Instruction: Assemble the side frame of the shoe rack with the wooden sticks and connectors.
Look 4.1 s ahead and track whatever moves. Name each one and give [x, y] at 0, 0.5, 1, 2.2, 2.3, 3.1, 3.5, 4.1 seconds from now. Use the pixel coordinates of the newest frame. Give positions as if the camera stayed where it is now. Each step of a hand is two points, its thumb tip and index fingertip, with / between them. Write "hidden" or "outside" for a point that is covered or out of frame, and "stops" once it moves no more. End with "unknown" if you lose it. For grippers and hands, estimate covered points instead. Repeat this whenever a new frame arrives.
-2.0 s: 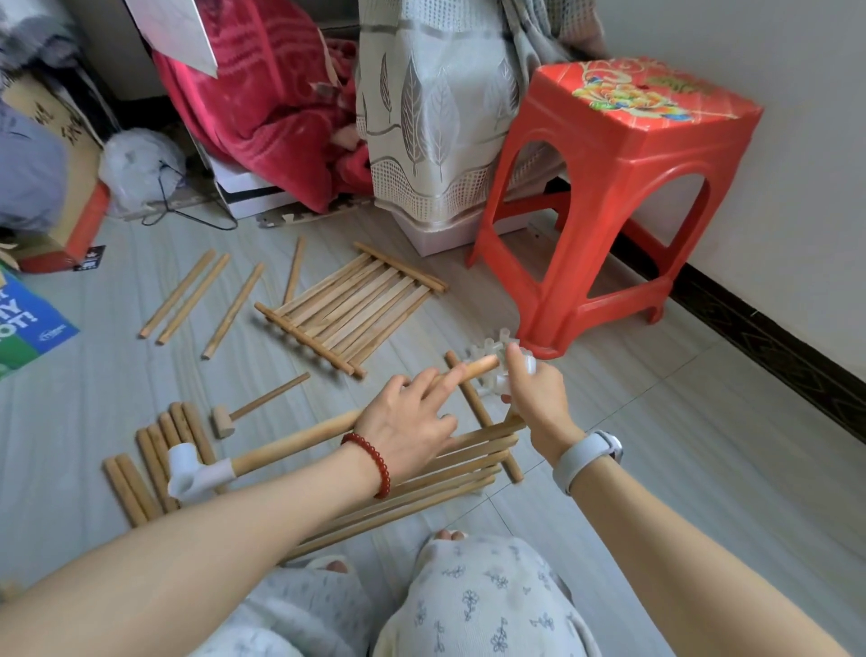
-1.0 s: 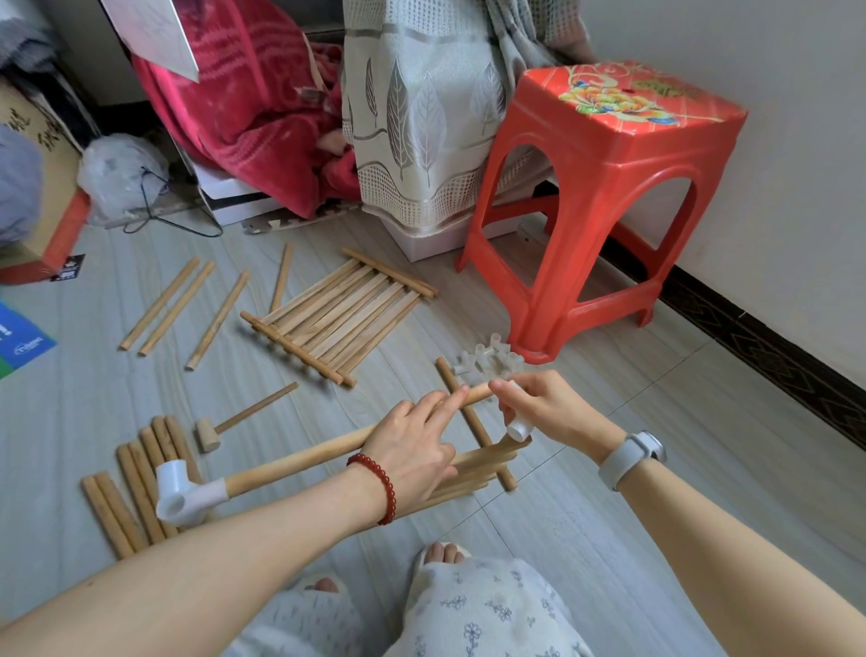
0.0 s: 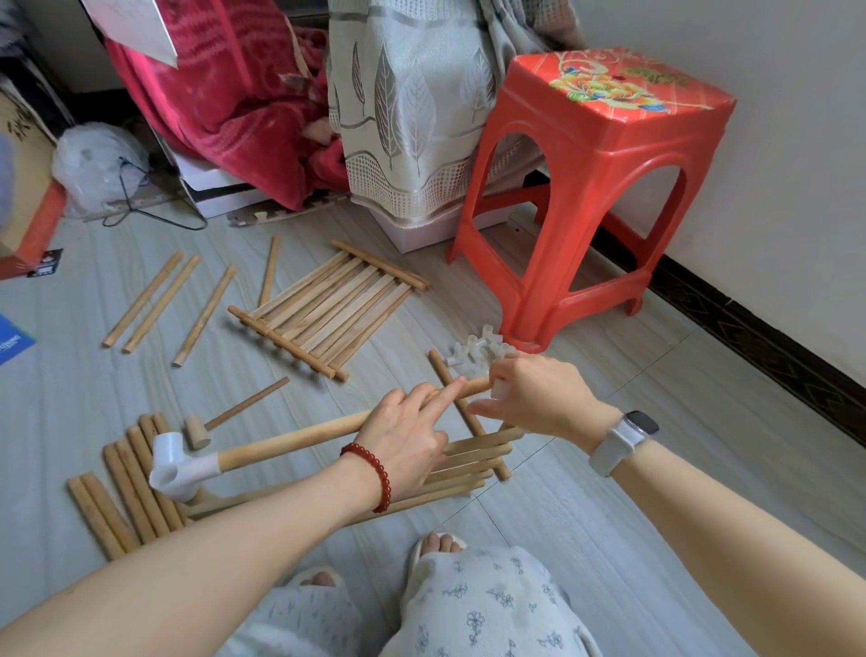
slatted wooden shelf panel: [413, 481] [401, 486] [398, 500] [377, 501] [376, 499] [345, 459] [378, 410] [386, 464]
long wooden rod: [349, 425] [347, 417] [345, 433] [337, 431] [337, 427] [277, 397] [237, 382] [242, 487]
white plastic corner connector: [532, 364] [544, 311] [543, 360] [513, 392] [511, 391] [446, 311] [267, 291] [235, 430]
white plastic corner connector: hidden hidden hidden hidden hidden hidden [568, 335] [548, 376]
left hand: [437, 460]/[414, 456] [448, 444]/[435, 432] [468, 403]/[483, 375] [464, 405]/[479, 379] [464, 402]/[477, 379] [404, 334]/[415, 320] [255, 239]/[290, 307] [239, 419]/[237, 444]
right hand: [471, 392]/[502, 390] [539, 321]/[534, 327] [523, 342]/[525, 368] [485, 351]/[498, 387] [483, 347]/[491, 384] [451, 408]/[446, 387] [343, 369]/[349, 352] [296, 417]/[330, 412]

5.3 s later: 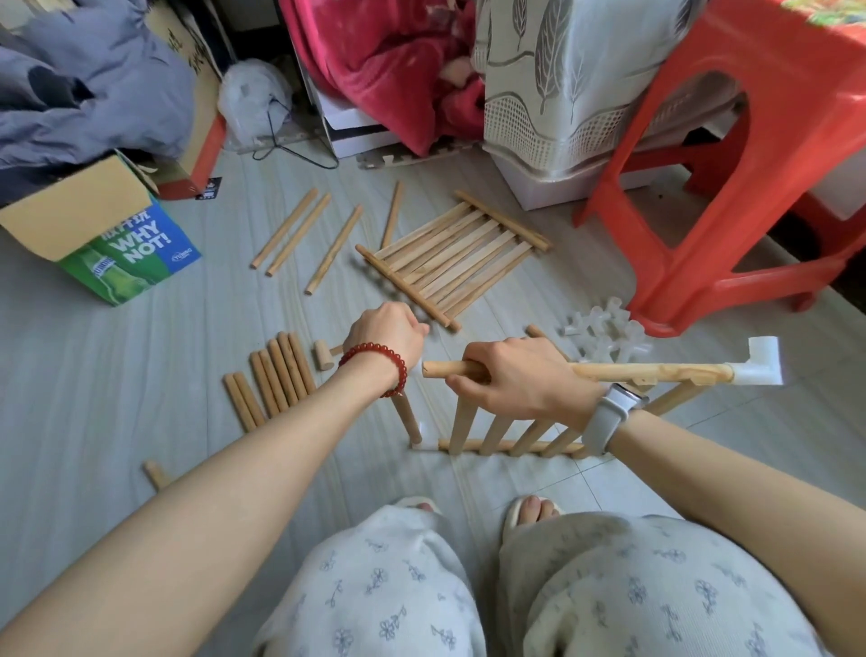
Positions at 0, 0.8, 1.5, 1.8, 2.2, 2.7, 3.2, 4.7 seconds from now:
slatted wooden shelf panel: [541, 427] [534, 425] [537, 440] [519, 402] [475, 381] [471, 427] [480, 430] [486, 350]
long wooden rod: [407, 417] [411, 415] [414, 429] [392, 402] [376, 363] [378, 415] [380, 375] [482, 421]
long wooden rod: [537, 335] [537, 335] [537, 335] [537, 335] [537, 335] [537, 335] [580, 330] [510, 248]
white plastic corner connector: [415, 367] [432, 365] [431, 386] [402, 366] [359, 420] [378, 519] hidden [566, 415]
white plastic corner connector: [760, 364] [753, 372] [750, 385] [723, 369] [654, 426] [623, 479] [598, 520] [659, 279]
left hand: [423, 315]/[417, 329] [417, 311]/[420, 312] [437, 317]/[439, 340] [397, 287]/[407, 317] [379, 353]/[372, 378] [426, 421]/[427, 429] [488, 354]/[486, 325] [392, 317]/[394, 307]
right hand: [445, 371]/[471, 379] [447, 374]/[465, 373] [472, 400]/[475, 380] [533, 388]/[551, 385] [482, 444]/[469, 430] [503, 481]/[483, 478] [598, 385]/[597, 370] [507, 292]/[519, 301]

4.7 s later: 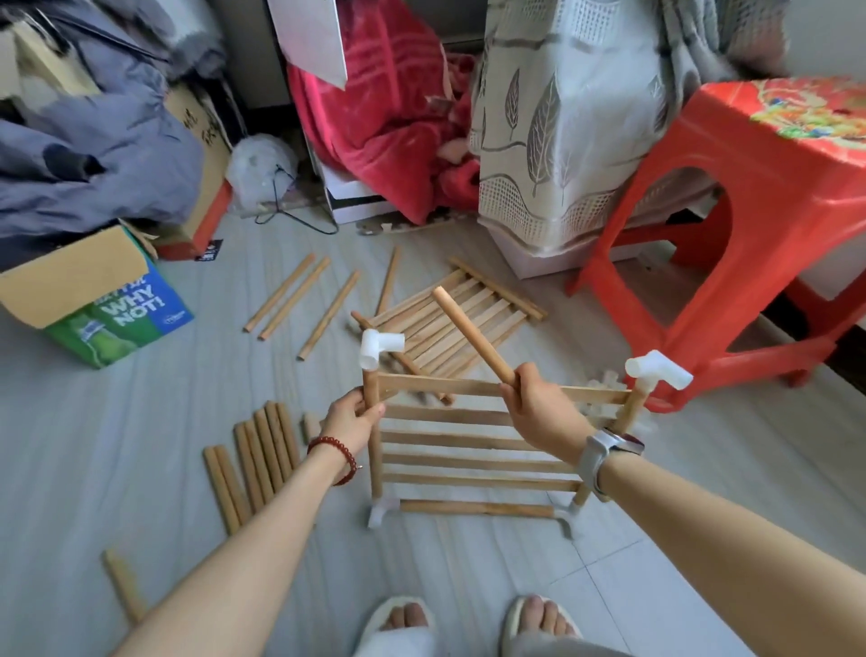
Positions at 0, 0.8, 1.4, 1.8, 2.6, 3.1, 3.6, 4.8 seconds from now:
slatted wooden shelf panel: [480, 440] [477, 465] [472, 452] [473, 459] [454, 455] [466, 450] [496, 454] [497, 501]
long wooden rod: [476, 509] [478, 504] [474, 494] [475, 504] [464, 498] [458, 495] [467, 498] [465, 548]
long wooden rod: [503, 373] [538, 437] [519, 393] [509, 397] [471, 381] [482, 382] [521, 391] [541, 454]
white plastic corner connector: [567, 517] [567, 535] [560, 513] [557, 528] [538, 499] [548, 498] [573, 503] [585, 567]
white plastic corner connector: [656, 370] [670, 415] [670, 406] [690, 434] [659, 405] [613, 386] [611, 404] [664, 346]
left hand: [381, 404]/[384, 392] [357, 367]/[370, 375] [340, 360]/[358, 372] [347, 365]/[365, 380] [337, 380]/[356, 371] [378, 341]/[373, 357] [519, 391]/[499, 383] [518, 440]/[507, 436]
right hand: [501, 382]/[513, 391] [513, 404]/[500, 387] [501, 379]/[483, 357] [490, 392]/[484, 377] [441, 382]/[438, 379] [604, 408]/[591, 361] [596, 396]/[627, 388] [642, 343]/[659, 358]

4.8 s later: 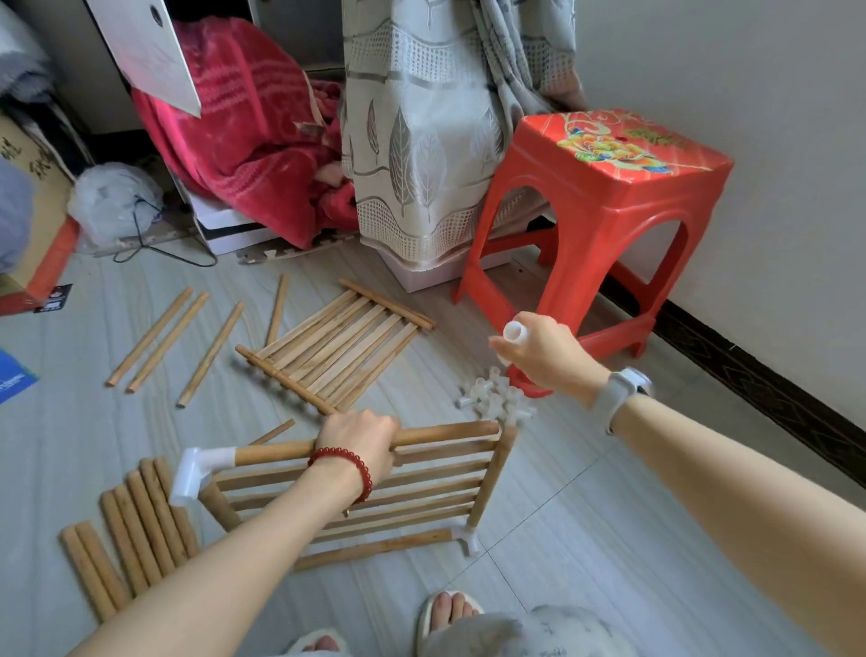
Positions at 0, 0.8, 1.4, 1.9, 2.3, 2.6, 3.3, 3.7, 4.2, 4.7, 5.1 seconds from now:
slatted wooden shelf panel: [386, 494] [384, 489] [386, 435] [398, 449] [407, 493] [415, 496] [425, 500] [420, 499] [421, 488] [418, 482] [417, 457]
long wooden rod: [375, 547] [378, 544] [441, 467] [495, 455] [525, 435] [528, 441] [539, 454] [538, 451] [540, 443] [528, 444] [522, 401]
long wooden rod: [365, 442] [360, 422] [290, 383] [256, 437] [262, 530] [268, 533] [286, 531] [290, 535] [289, 526] [284, 527] [284, 516]
white plastic corner connector: [465, 536] [472, 532] [524, 428] [575, 379] [558, 388] [563, 393] [578, 401] [574, 402] [573, 402] [555, 390] [534, 356]
white plastic corner connector: [516, 332] [502, 389] [424, 295] [310, 338] [272, 450] [276, 460] [290, 467] [300, 462] [296, 459] [265, 487] [242, 507]
left hand: [400, 435]/[391, 433] [419, 409]/[397, 411] [349, 364]/[326, 390] [301, 413]/[307, 407] [273, 405]/[289, 430] [270, 410]/[270, 444] [285, 416]/[288, 452] [296, 407]/[298, 445] [285, 402]/[304, 443] [353, 419]/[338, 424] [333, 423]/[335, 415]
right hand: [490, 332]/[507, 342] [506, 394]/[496, 381] [469, 244]/[445, 226] [380, 317]/[396, 346] [300, 452]/[325, 434] [312, 460]/[328, 446] [316, 458]/[330, 442] [318, 454]/[328, 431] [359, 442]/[384, 433] [355, 436]/[374, 421] [444, 408]/[437, 372]

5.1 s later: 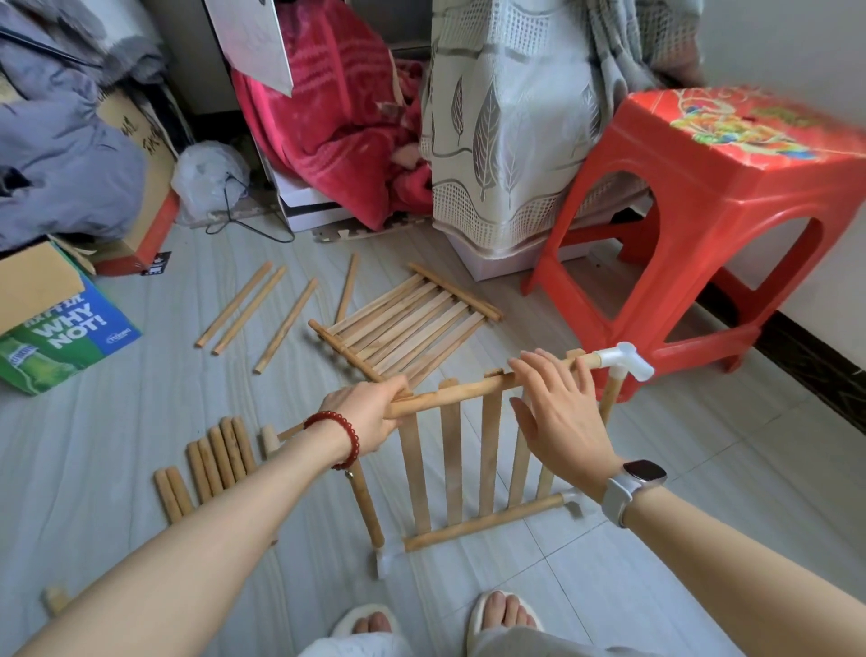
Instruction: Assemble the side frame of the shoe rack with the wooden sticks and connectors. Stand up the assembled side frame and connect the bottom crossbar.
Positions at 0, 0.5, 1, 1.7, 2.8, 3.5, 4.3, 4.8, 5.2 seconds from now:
slatted wooden shelf panel: [489, 454] [429, 387] [431, 470] [425, 450] [416, 452] stops
long wooden rod: [605, 406] [471, 283] [427, 376] [405, 381] [406, 371] stops
long wooden rod: [361, 499] [405, 524] [433, 625] [454, 572] [447, 565] stops
white plastic corner connector: [624, 359] [382, 242] [347, 369] [334, 391] stops
white plastic corner connector: [317, 484] [290, 502] [294, 591] [334, 573] [337, 561] stops
short wooden stick: [246, 447] [246, 447] [246, 447] [246, 447] [260, 461] [348, 425] [598, 489] [606, 520] [582, 508]
short wooden stick: [234, 451] [234, 451] [234, 451] [234, 451] [252, 455] [333, 413] [453, 458] [467, 466] [471, 461]
short wooden stick: [222, 458] [222, 458] [222, 458] [222, 458] [244, 455] [327, 414] [447, 437] [469, 441] [473, 439]
short wooden stick: [211, 467] [211, 467] [211, 467] [211, 467] [235, 458] [321, 418] [437, 431] [458, 437] [463, 432]
left hand: [404, 409]/[407, 401] [326, 448]/[319, 436] [327, 542]/[326, 536] [340, 512]/[343, 533] [272, 519]/[227, 515] [338, 491]/[319, 479] [451, 483]/[446, 479] [461, 483]/[458, 480] [463, 476]/[460, 473]
right hand: [519, 406]/[514, 367] [524, 407]/[553, 399] [528, 462]/[530, 470] [515, 438]/[506, 433] [443, 450]/[439, 430] [378, 445]/[382, 441] [583, 465]/[572, 490] [577, 497]/[572, 511] [581, 446]/[580, 474]

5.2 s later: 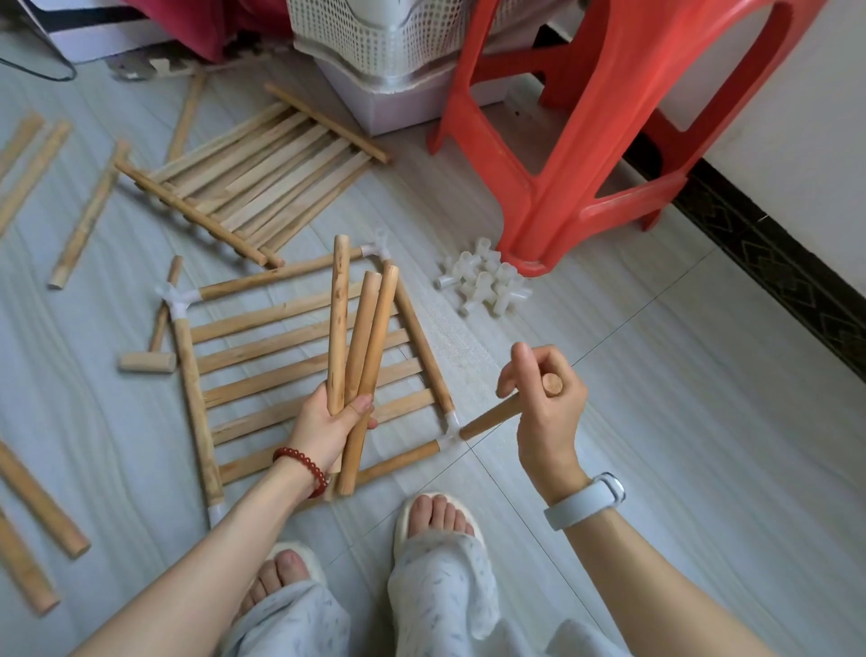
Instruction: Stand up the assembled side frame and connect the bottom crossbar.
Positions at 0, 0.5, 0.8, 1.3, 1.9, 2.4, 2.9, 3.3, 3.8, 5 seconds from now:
short wooden stick: [369, 379] [367, 371] [344, 321] [381, 167] [398, 173] [391, 165] [405, 163] stops
short wooden stick: [357, 359] [353, 345] [316, 294] [229, 216] [267, 246] [293, 279] [216, 279] [200, 280] [222, 274] [234, 278]
short wooden stick: [338, 352] [329, 346] [282, 288] [202, 189] [247, 230] [279, 263] [186, 234] [146, 237] [32, 237] [90, 224]
left hand: [367, 394]/[362, 391] [367, 385]/[361, 382] [338, 346]/[333, 340] [248, 264]/[245, 262] [276, 290]/[274, 286] [293, 316]/[290, 320] [240, 291]/[245, 296] [184, 298]/[189, 319] [135, 255]/[140, 267] [161, 278]/[145, 279]
right hand: [512, 343]/[512, 378] [531, 351]/[531, 406] [423, 287]/[422, 291] [380, 135]/[382, 154] [396, 153]/[392, 157] [384, 144]/[379, 146] [312, 225]/[320, 231] [203, 238]/[213, 252] [236, 228]/[239, 242] [255, 236]/[255, 246]

